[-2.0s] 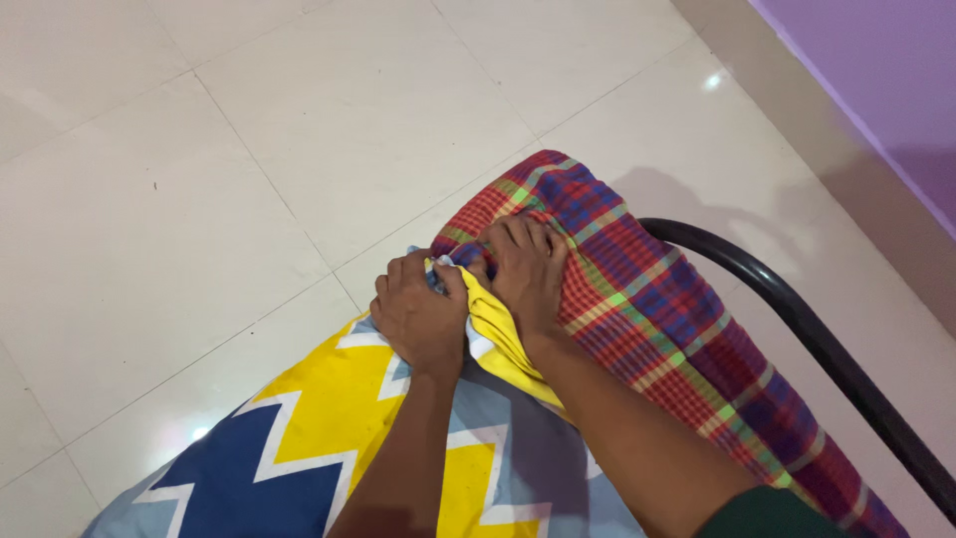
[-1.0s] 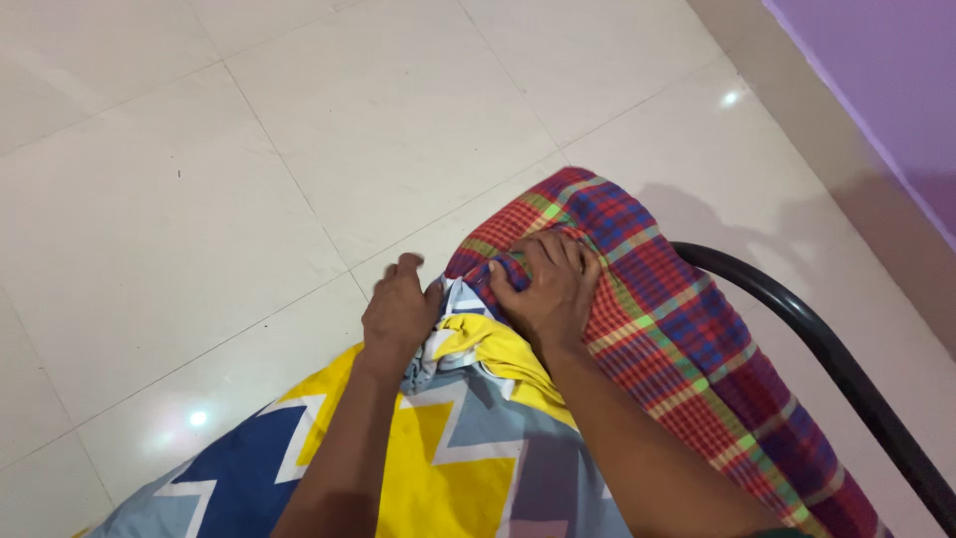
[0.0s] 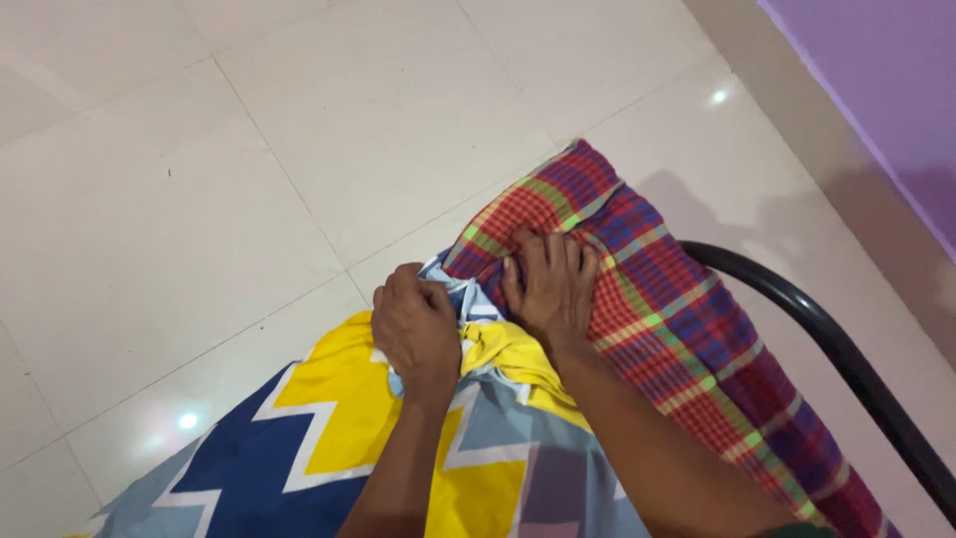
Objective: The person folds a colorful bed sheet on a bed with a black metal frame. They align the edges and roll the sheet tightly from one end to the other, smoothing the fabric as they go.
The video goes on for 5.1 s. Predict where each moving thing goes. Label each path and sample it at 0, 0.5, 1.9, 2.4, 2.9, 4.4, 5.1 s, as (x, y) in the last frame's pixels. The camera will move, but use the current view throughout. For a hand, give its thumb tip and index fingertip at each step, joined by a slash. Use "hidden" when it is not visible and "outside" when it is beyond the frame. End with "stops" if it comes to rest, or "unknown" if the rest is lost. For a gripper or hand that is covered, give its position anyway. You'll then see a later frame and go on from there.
yellow and blue zigzag bed sheet: (373, 441) (373, 434) (312, 518) (334, 518) (345, 508) outside outside
red and purple plaid mattress: (680, 336) (670, 339) (661, 366) (667, 380) (658, 368) (647, 378) (611, 353)
left hand: (424, 283)/(419, 274) (422, 274)/(410, 277) (396, 328)/(388, 321) (398, 305)/(389, 301) (390, 297)/(364, 314) (356, 361)/(333, 360) (337, 375)/(335, 371)
right hand: (507, 260)/(520, 232) (509, 257)/(522, 215) (435, 338)/(446, 292) (420, 365)/(422, 309) (417, 330)/(431, 281) (394, 359)/(396, 333) (395, 352)/(398, 334)

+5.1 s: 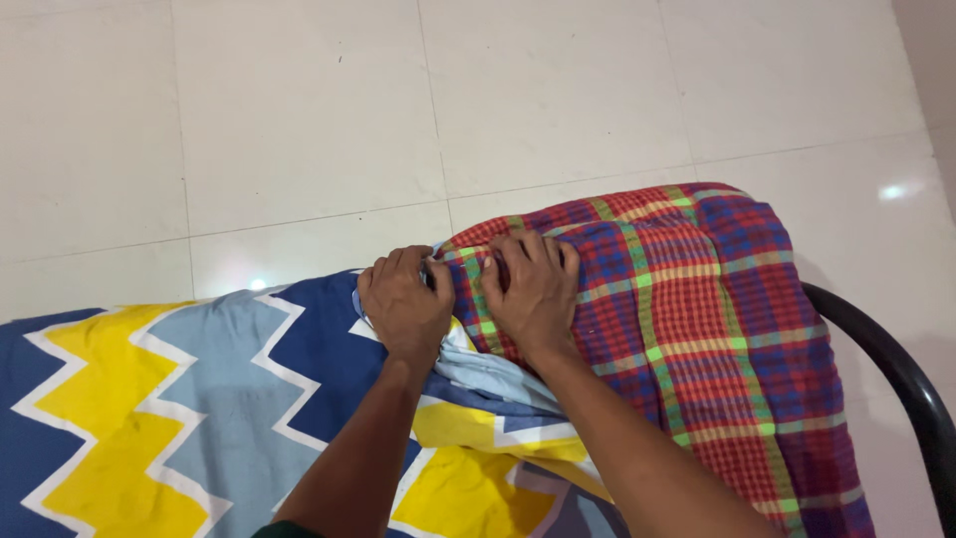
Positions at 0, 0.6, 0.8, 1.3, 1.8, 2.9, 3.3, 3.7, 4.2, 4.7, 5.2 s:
yellow and blue zigzag bed sheet: (269, 418) (277, 403) (289, 386) (258, 383) (269, 368) (238, 395) (235, 398) (218, 405) (178, 419) (152, 419) (149, 418)
red and purple plaid mattress: (687, 344) (692, 348) (704, 375) (692, 383) (682, 372) (621, 397) (609, 393) (607, 396) (563, 419) stops
left hand: (431, 258)/(430, 256) (432, 258)/(431, 257) (437, 253)/(431, 252) (454, 246)/(418, 248) (340, 251)/(338, 260) (424, 245)/(390, 256) (397, 256)/(384, 259) (279, 295)/(270, 306) (287, 298)/(274, 269) (329, 294)/(289, 289) (239, 327)/(227, 302)
right hand: (488, 260)/(496, 246) (488, 260)/(499, 244) (462, 248)/(493, 202) (466, 248)/(484, 245) (475, 234)/(489, 242) (389, 300)/(423, 258) (395, 283)/(434, 241) (394, 279)/(437, 236) (332, 351)/(367, 290) (314, 363)/(319, 317) (302, 360)/(311, 311)

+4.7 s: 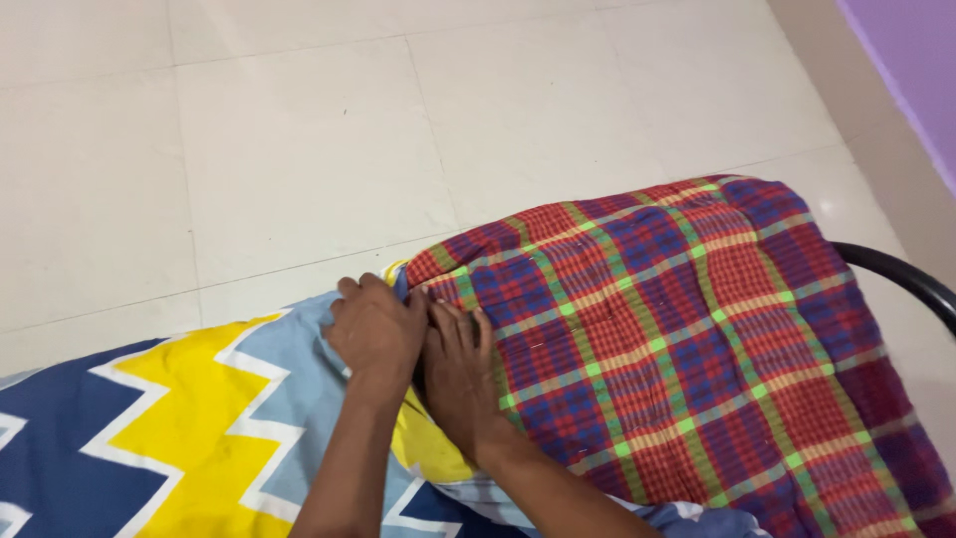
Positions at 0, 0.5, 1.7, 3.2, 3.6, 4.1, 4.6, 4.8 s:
yellow and blue zigzag bed sheet: (254, 433) (249, 434) (190, 454) (248, 411) (260, 404) (254, 399) (255, 385) (252, 388)
red and purple plaid mattress: (687, 351) (687, 351) (641, 370) (571, 322) (575, 325) (562, 329) (553, 325) (549, 324)
left hand: (416, 293)/(373, 295) (330, 335)/(316, 310) (341, 322)/(332, 297) (343, 317)/(343, 288) (376, 274)/(341, 298) (349, 279)/(343, 284) (319, 273)/(320, 261) (370, 277)/(360, 261)
right hand: (413, 358)/(420, 309) (405, 354)/(414, 303) (400, 331)/(401, 292) (372, 302)/(383, 285) (383, 293)/(390, 281) (381, 302)/(399, 279) (367, 305)/(388, 278) (369, 293)/(382, 277)

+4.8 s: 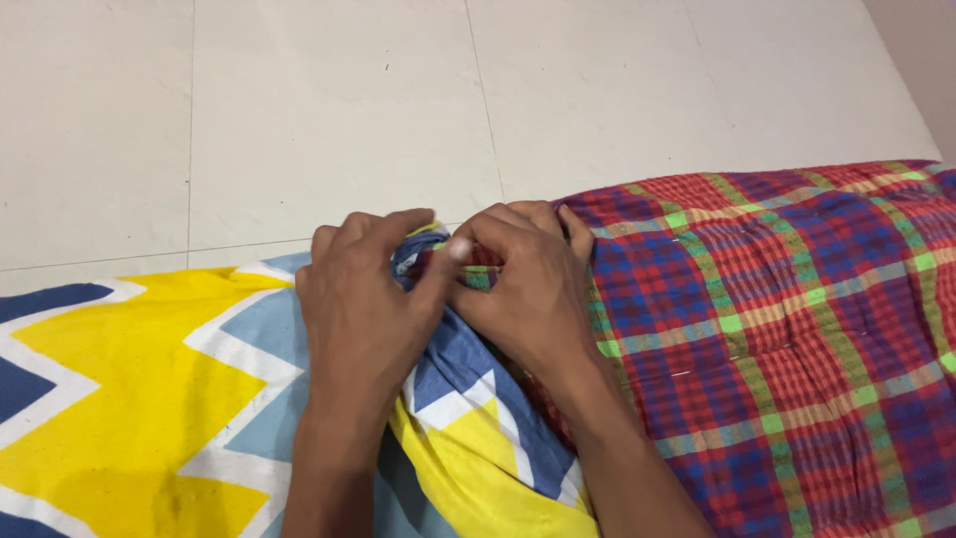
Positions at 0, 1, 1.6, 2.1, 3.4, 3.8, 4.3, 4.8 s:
yellow and blue zigzag bed sheet: (239, 403) (205, 411) (163, 405) (163, 413) (152, 417) (91, 445) (123, 422) (135, 432)
red and purple plaid mattress: (732, 351) (725, 346) (680, 351) (672, 350) (660, 346) (634, 349) (631, 347) (630, 356)
left hand: (445, 245)/(429, 219) (355, 253)/(334, 224) (306, 246)/(295, 226) (302, 256)/(301, 237) (307, 229)/(274, 253) (100, 236)/(77, 244) (291, 230)/(225, 209) (274, 261)/(260, 242)
right hand: (437, 271)/(458, 250) (431, 274)/(474, 247) (316, 361)/(386, 207) (354, 285)/(389, 204) (358, 272)/(370, 231) (383, 226)/(404, 199) (361, 237)/(372, 210) (334, 287)/(364, 242)

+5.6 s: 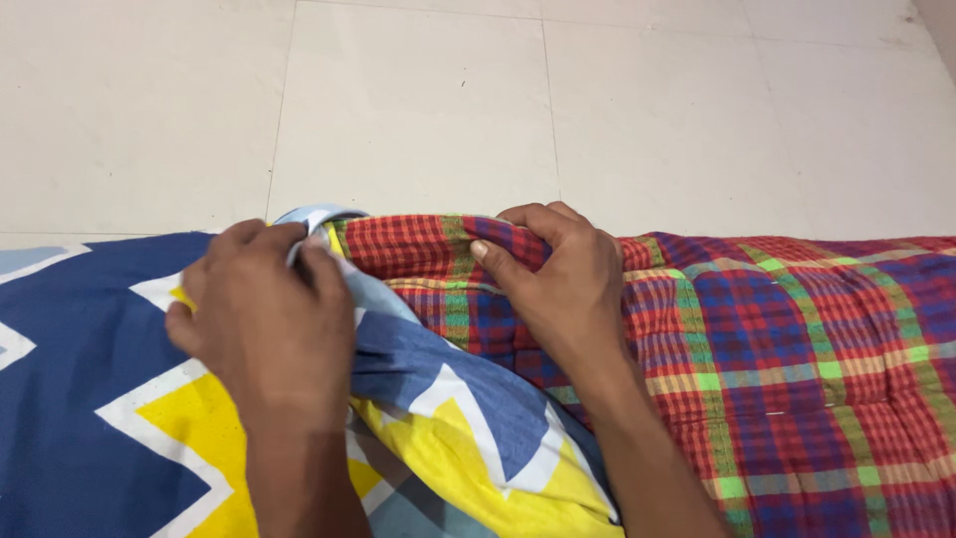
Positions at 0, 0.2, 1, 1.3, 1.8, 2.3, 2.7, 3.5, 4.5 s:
yellow and blue zigzag bed sheet: (217, 418) (235, 414) (209, 395) (185, 389) (201, 381) (212, 392) (191, 393) (93, 448) outside
red and purple plaid mattress: (717, 381) (721, 383) (712, 386) (691, 383) (708, 378) (702, 379) (699, 379) (714, 395) (714, 395)
left hand: (321, 241)/(298, 237) (407, 257)/(338, 255) (321, 251)/(332, 230) (364, 229)/(345, 252) (362, 246)/(332, 284) (323, 243)/(320, 227) (334, 224)/(299, 244) (203, 292)/(199, 271) (178, 284)/(173, 278)
right hand: (478, 247)/(499, 230) (470, 254)/(488, 234) (357, 282)/(382, 262) (377, 265)/(361, 246) (362, 256)/(395, 264) (339, 254)/(368, 232) (344, 253)/(365, 241) (340, 276)/(385, 199) (273, 327)/(286, 297)

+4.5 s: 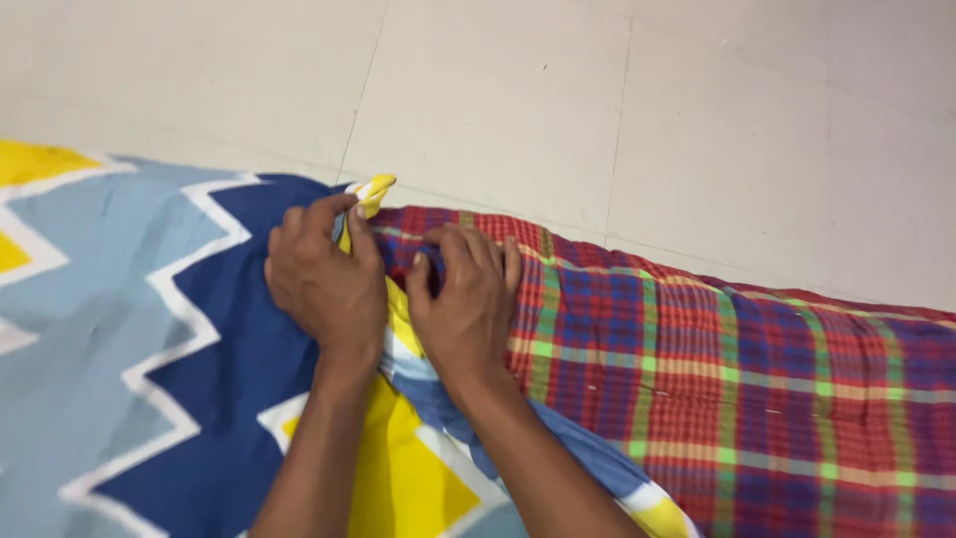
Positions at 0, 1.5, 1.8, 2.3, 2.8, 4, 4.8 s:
yellow and blue zigzag bed sheet: (232, 374) (65, 351) (84, 363) (65, 322) (80, 318) (22, 302) outside
red and purple plaid mattress: (710, 403) (710, 403) (710, 403) (710, 403) (731, 408) (695, 401) (668, 398)
left hand: (356, 212)/(351, 206) (382, 236)/(370, 214) (382, 244)/(372, 221) (382, 238)/(370, 214) (382, 241)/(370, 217) (301, 228)/(266, 259) (273, 243)/(255, 204)
right hand: (419, 261)/(431, 240) (419, 246)/(436, 235) (419, 252)/(435, 238) (427, 243)/(436, 233) (401, 248)/(435, 247) (379, 243)/(425, 215) (266, 269)/(270, 215)

